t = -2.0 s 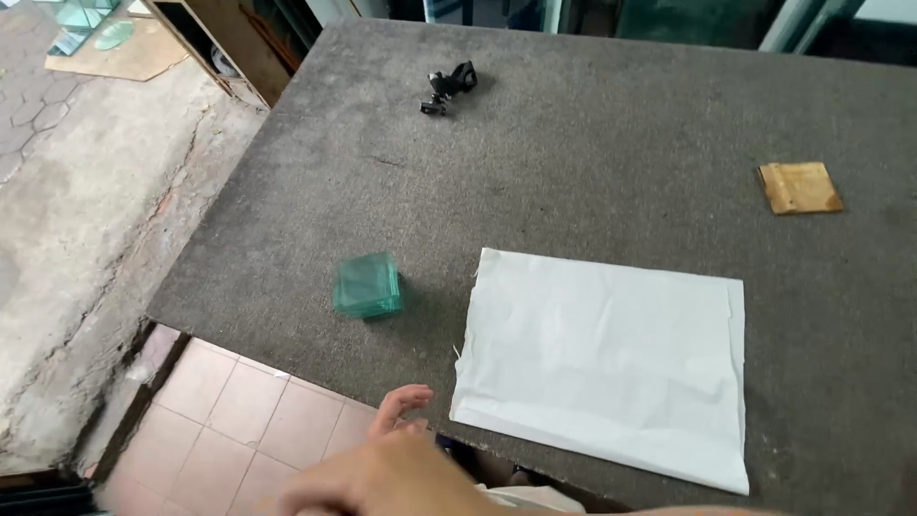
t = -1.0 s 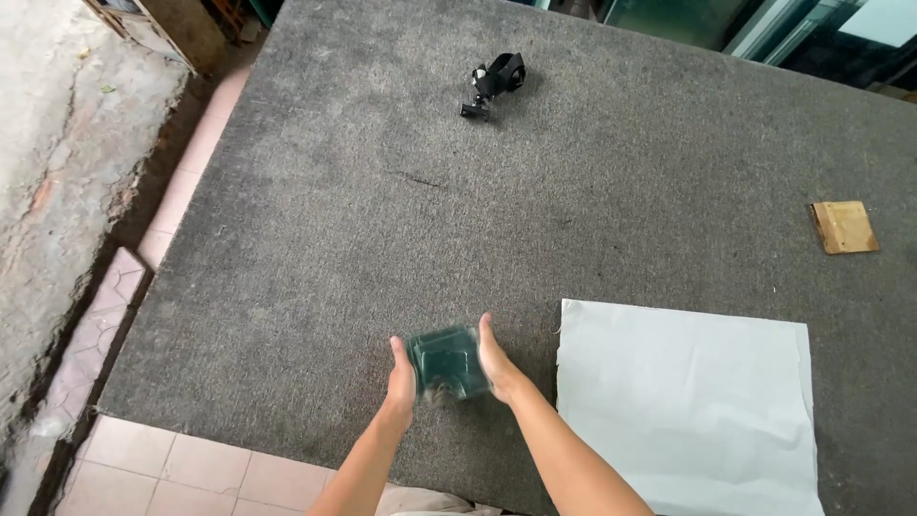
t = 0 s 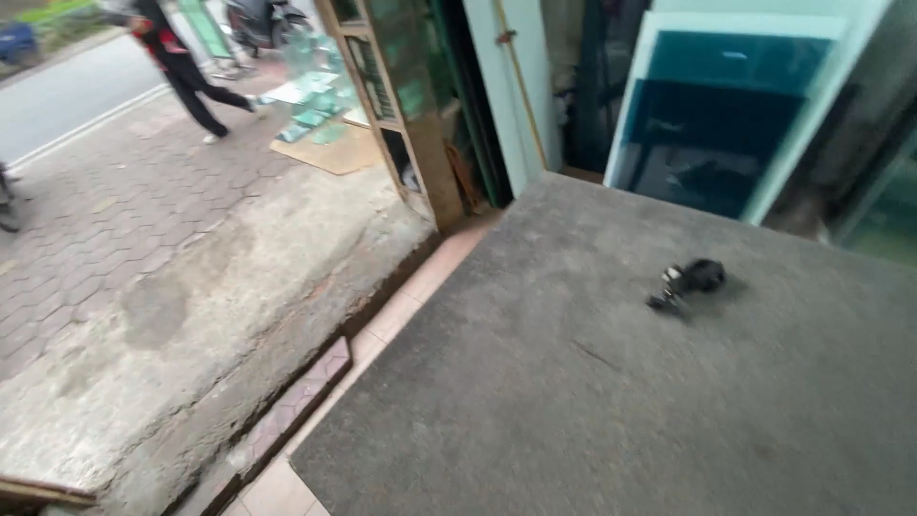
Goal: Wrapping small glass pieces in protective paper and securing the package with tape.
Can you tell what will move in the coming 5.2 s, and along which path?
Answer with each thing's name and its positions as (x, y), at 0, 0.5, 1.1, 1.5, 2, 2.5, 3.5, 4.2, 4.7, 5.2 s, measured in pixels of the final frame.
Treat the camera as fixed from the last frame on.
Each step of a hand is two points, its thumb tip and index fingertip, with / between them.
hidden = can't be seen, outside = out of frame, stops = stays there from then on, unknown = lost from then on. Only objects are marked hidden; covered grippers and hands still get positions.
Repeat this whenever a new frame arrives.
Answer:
left hand: (531, 475)/(545, 497) outside outside outside outside outside outside outside outside outside
right hand: (634, 477)/(639, 485) outside outside outside outside outside outside outside outside outside

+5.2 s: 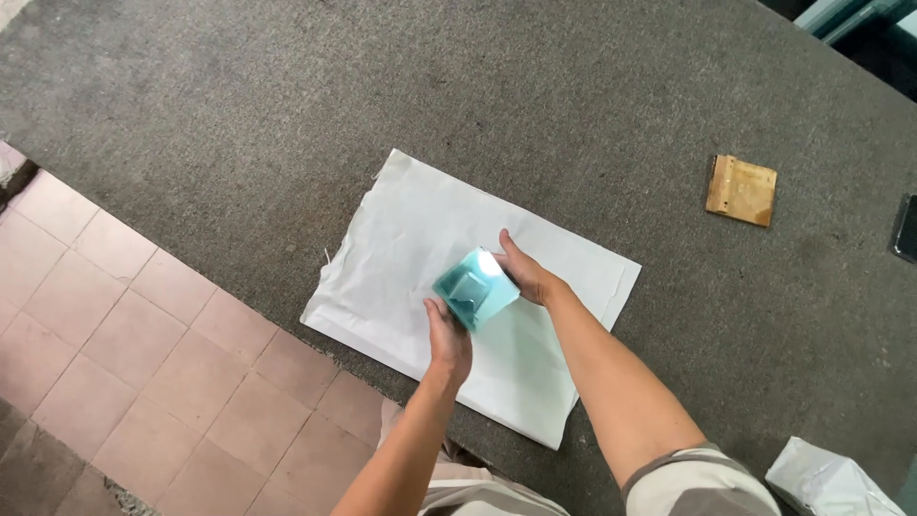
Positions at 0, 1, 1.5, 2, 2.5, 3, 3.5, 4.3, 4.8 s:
white wrapping paper sheet: (471, 297) (461, 296) (449, 282) (432, 258) (448, 254) (448, 260) (439, 267) (452, 247) (453, 247)
left hand: (418, 291)/(438, 284) (496, 400)/(510, 359) (481, 397)/(449, 342) (465, 285)/(452, 284) (441, 256)/(431, 267) unknown
right hand: (504, 226)/(469, 253) (560, 352)/(535, 339) (550, 319)/(532, 318) (510, 263)/(513, 262) (466, 319)/(459, 286) (476, 315)/(451, 272) (484, 322)/(451, 260) (466, 296)/(447, 262) (466, 280)/(456, 262)

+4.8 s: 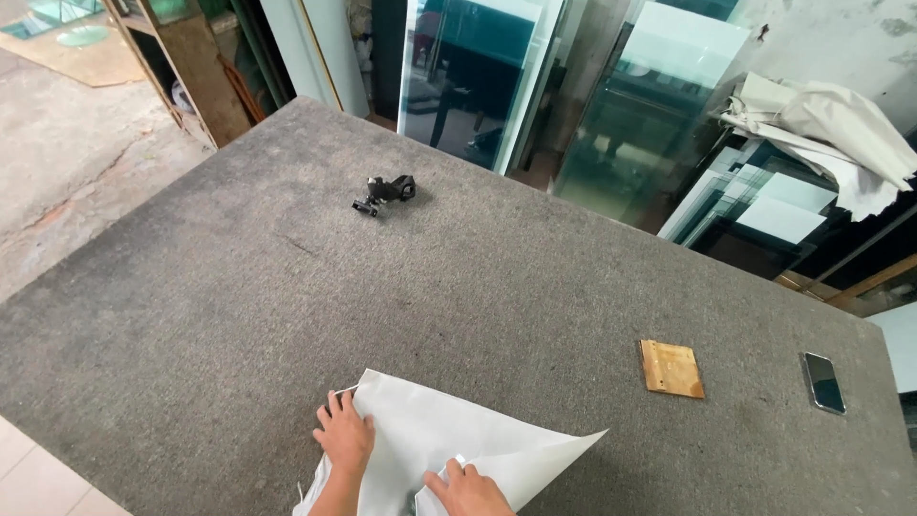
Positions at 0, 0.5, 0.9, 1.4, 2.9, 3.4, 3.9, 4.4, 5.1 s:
white wrapping paper sheet: (430, 456) (444, 454) (426, 497) (442, 497) (450, 512) (445, 511) outside (451, 509) (442, 499)
left hand: (372, 416)/(349, 393) (394, 410)/(390, 405) (404, 429)/(396, 419) (403, 425)/(400, 419) outside/(410, 514) outside outside/(415, 489) outside/(476, 496) outside/(483, 498)
right hand: (447, 497)/(435, 477) (443, 497)/(435, 478) outside/(436, 480) outside/(441, 482) (488, 510)/outside (485, 508)/outside (490, 507)/outside (505, 493)/(517, 514) (510, 410)/(507, 413)

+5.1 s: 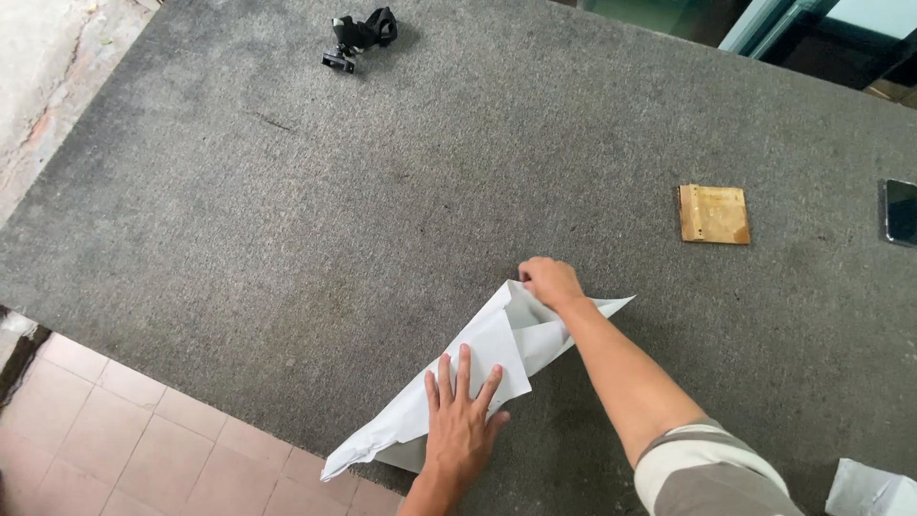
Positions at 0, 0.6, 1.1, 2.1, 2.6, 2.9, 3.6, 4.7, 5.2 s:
white wrapping paper sheet: (464, 370) (483, 383) (475, 381) (468, 382) (471, 379) (475, 377) (475, 370) (472, 371) (475, 360)
left hand: (505, 413)/(501, 369) (478, 404)/(497, 374) (485, 353)/(493, 330) (491, 360)/(490, 348) (423, 365)/(488, 357) (466, 381)/(485, 352) (450, 382)/(483, 358) (473, 328)/(489, 324) (502, 282)/(502, 240)
right hand: (529, 281)/(527, 284) (505, 374)/(521, 366) (501, 367)/(529, 364) (499, 372)/(503, 353) (500, 388)/(493, 374) (528, 329)/(554, 299) (510, 261)/(508, 262) (481, 363)/(494, 344) (482, 363)/(496, 342)

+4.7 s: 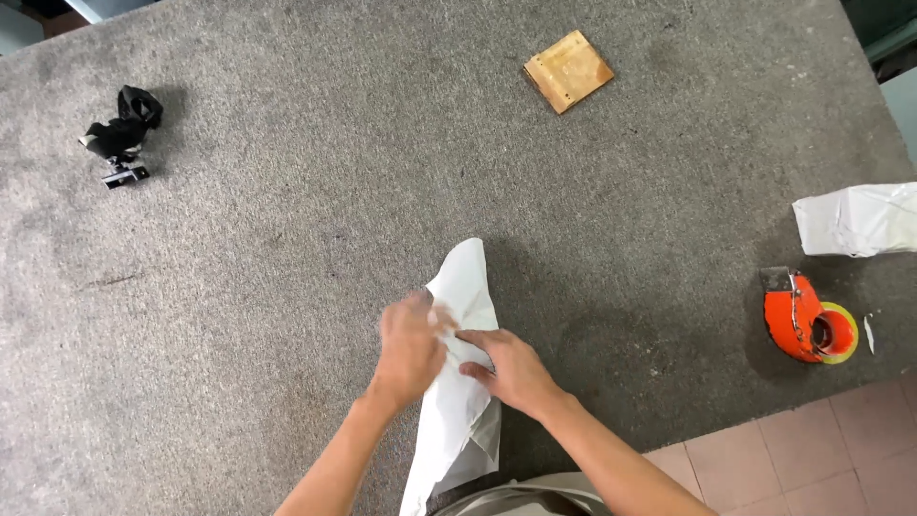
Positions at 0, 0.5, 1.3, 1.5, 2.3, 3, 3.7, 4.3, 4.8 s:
white wrapping paper sheet: (457, 373) (454, 360) (455, 379) (456, 380) (462, 381) (463, 378) (440, 397) (479, 378) (478, 365)
left hand: (432, 334)/(444, 318) (428, 274)/(401, 235) (488, 290)/(467, 322) (496, 300)/(469, 323) (465, 394)/(471, 347) (466, 391)/(426, 343) (416, 441)/(407, 435) (385, 396)/(364, 375) (433, 321)/(443, 335)
right hand: (458, 365)/(458, 336) (459, 364)/(460, 331) (460, 367)/(459, 338) (463, 365)/(462, 339) (466, 311)/(469, 267) (478, 299)/(467, 287) (477, 439)/(491, 374) (598, 411)/(647, 385) (510, 350)/(506, 358)

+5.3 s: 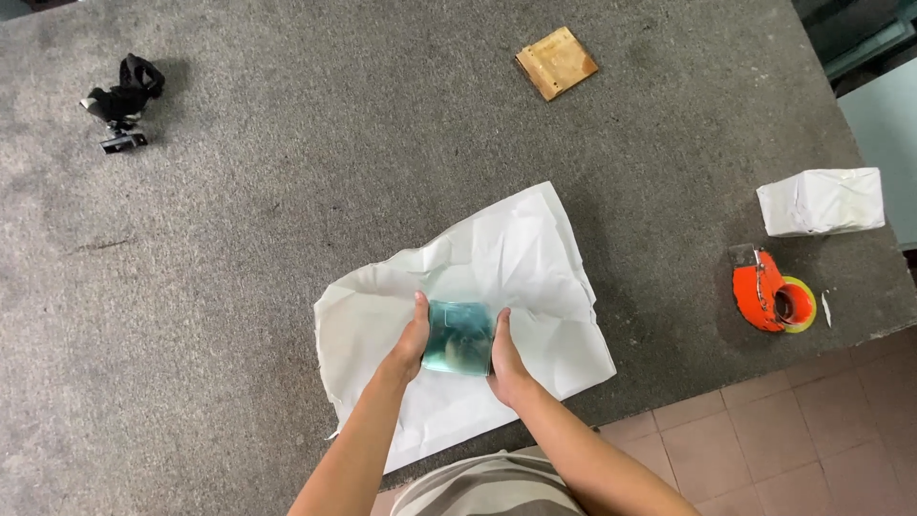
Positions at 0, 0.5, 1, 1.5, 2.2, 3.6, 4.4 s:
white wrapping paper sheet: (464, 330) (464, 330) (464, 330) (464, 335) (457, 337) (494, 349) (496, 350)
left hand: (423, 283)/(433, 308) (434, 281)/(445, 294) (435, 280)/(447, 293) (407, 301)/(420, 283) (351, 395)/(309, 374) (410, 350)/(407, 341) (444, 388)/(449, 371)
right hand: (506, 289)/(485, 314) (514, 311)/(470, 312) (514, 320)/(476, 320) (528, 357)/(540, 318) (601, 370)/(631, 337) (463, 269)/(464, 269) (468, 356)/(504, 357)

